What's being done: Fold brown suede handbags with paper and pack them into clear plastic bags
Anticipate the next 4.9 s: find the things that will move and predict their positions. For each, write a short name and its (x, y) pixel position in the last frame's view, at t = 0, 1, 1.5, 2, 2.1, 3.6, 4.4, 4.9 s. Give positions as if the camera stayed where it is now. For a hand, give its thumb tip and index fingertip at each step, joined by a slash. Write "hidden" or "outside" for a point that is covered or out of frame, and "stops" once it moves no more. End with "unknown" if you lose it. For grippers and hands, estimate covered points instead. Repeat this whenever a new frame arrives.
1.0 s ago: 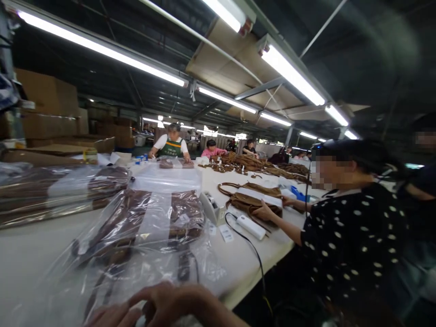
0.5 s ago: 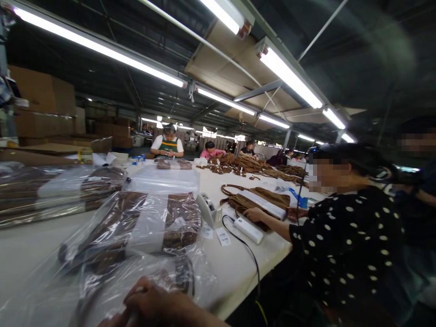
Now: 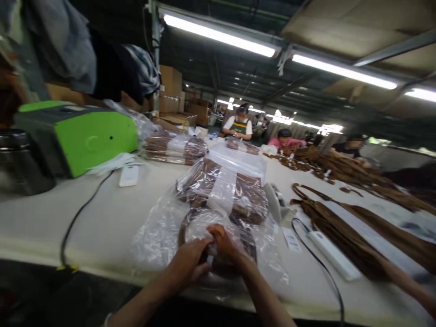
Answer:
brown suede handbag with paper band: (222, 195) (215, 202) (215, 202) (222, 198) (220, 199) (220, 202) (221, 194) (221, 194)
clear plastic bag: (215, 223) (206, 232) (207, 229) (220, 210) (218, 209) (216, 219) (207, 218) (207, 218)
left hand: (205, 266)/(214, 246) (139, 260)/(116, 242) (126, 255)/(109, 231) (214, 170)/(213, 163) (211, 170)/(210, 163) (208, 167)/(204, 164) (197, 186)/(193, 175) (188, 200)/(186, 179)

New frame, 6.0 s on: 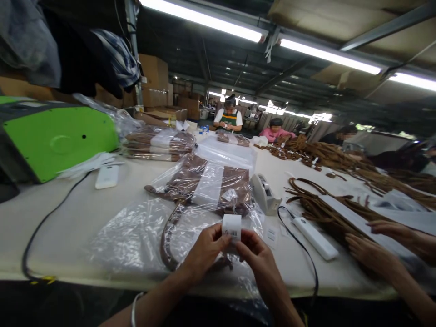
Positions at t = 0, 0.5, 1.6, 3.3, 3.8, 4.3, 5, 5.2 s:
white barcode label strip: (232, 228) (216, 241) (183, 226) (167, 212) (201, 245) (257, 266) (308, 232) (300, 230)
left hand: (236, 236)/(238, 233) (216, 247)/(218, 223) (184, 221)/(184, 227) (164, 215)/(163, 220) (197, 251)/(195, 219) (245, 278)/(261, 255) (297, 278)/(281, 243) (307, 260)/(290, 233)
right hand: (238, 240)/(236, 233) (223, 230)/(225, 242) (189, 221)/(192, 224) (201, 158)/(206, 157) (207, 241)/(210, 227) (268, 266)/(261, 255) (312, 234)/(315, 231) (307, 230)/(308, 227)

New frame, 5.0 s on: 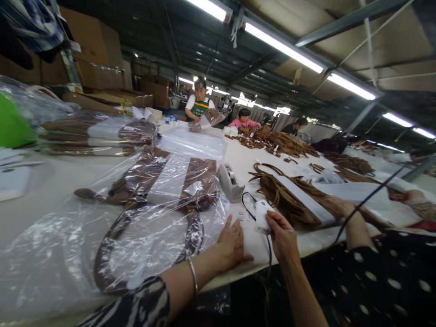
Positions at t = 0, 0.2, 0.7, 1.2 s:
white barcode label strip: (263, 216) (257, 215) (238, 223) hidden
left hand: (254, 259)/(243, 229) (263, 241)/(251, 218) (159, 253)/(169, 237) (19, 243)/(16, 235)
right hand: (267, 218)/(269, 214) (263, 214)/(264, 211) (240, 216)/(239, 215) (231, 218)/(230, 211)

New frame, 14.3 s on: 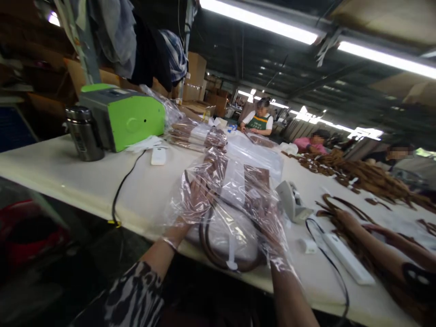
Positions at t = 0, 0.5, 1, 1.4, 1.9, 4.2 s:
brown suede handbag with paper band: (233, 195) (233, 195) (233, 195) (233, 189) (231, 188) (242, 181)
clear plastic bag: (230, 213) (228, 224) (228, 220) (228, 217) (222, 214) (233, 197)
left hand: (209, 193)/(205, 183) (166, 249)/(163, 223) (147, 225)/(148, 205) (192, 179)/(183, 176) (203, 188)/(199, 192) (258, 207)/(259, 205)

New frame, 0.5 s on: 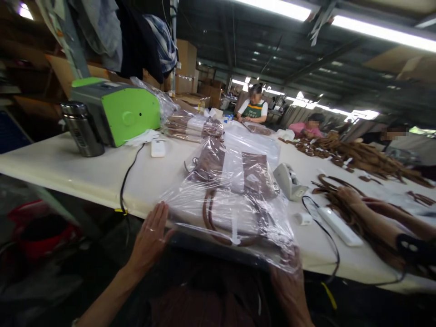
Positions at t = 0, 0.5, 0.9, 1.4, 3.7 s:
brown suede handbag with paper band: (232, 180) (232, 180) (233, 173) (231, 173) (241, 165)
clear plastic bag: (230, 204) (230, 199) (230, 199) (224, 197) (234, 181)
left hand: (176, 227)/(170, 205) (156, 207)/(155, 190) (193, 166)/(185, 164) (204, 173)/(201, 177) (257, 187)/(258, 186)
right hand: (271, 261)/(275, 245) (303, 235)/(295, 219) (243, 180)/(248, 173) (241, 186)/(246, 178) unknown

